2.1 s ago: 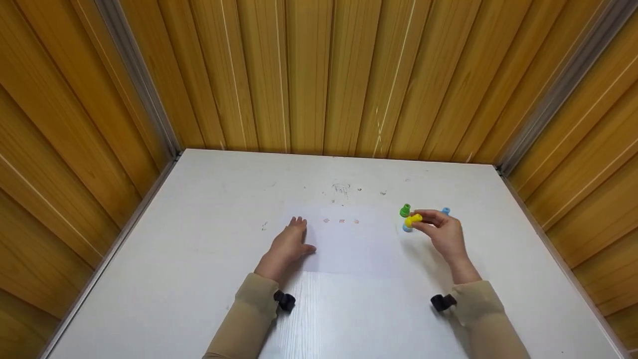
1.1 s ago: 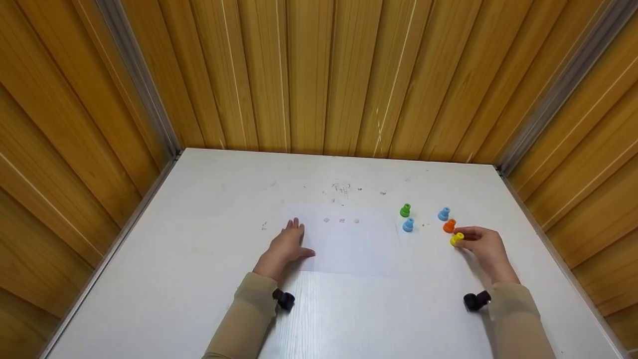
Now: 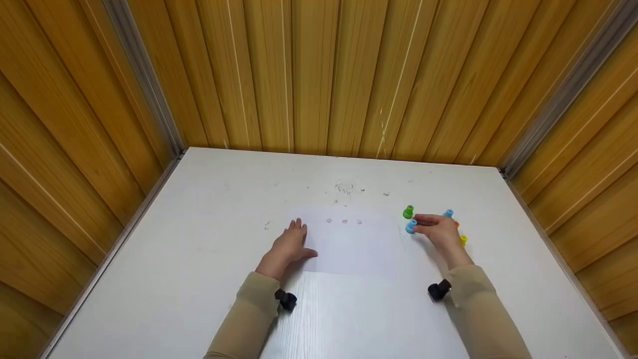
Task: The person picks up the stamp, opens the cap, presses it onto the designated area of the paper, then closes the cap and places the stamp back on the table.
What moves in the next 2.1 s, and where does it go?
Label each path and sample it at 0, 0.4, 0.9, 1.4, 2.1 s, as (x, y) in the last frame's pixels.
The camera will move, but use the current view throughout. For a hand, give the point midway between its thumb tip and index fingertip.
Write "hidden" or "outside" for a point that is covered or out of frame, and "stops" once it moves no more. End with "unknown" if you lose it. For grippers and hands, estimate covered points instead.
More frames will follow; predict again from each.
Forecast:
light blue stamp: (411, 226) (411, 226) (407, 220) (376, 221) (355, 229)
left hand: (316, 243) (316, 243) (317, 243) (347, 233) (357, 237)
right hand: (419, 224) (417, 225) (414, 218) (383, 221) (363, 229)

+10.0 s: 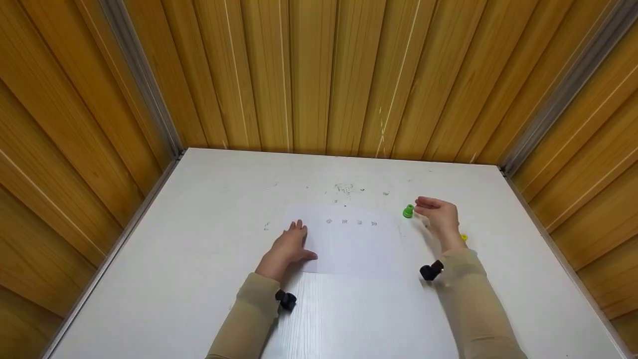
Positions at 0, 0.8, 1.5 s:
left hand: (316, 245) (316, 244) (329, 231)
right hand: (423, 206) (416, 210) (409, 202)

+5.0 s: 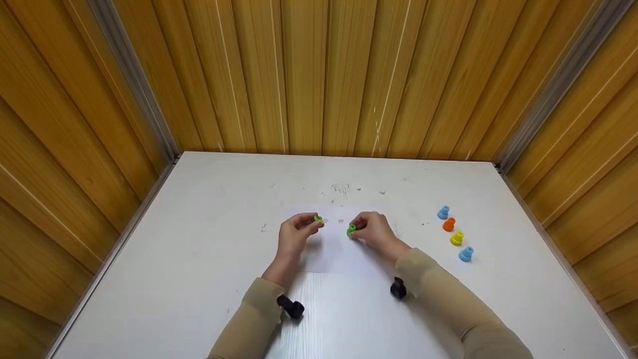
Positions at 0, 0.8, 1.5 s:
green stamp cap: (318, 218) (333, 225) (338, 230)
left hand: (325, 222) (340, 228) (347, 233)
right hand: (356, 235) (359, 221) (351, 230)

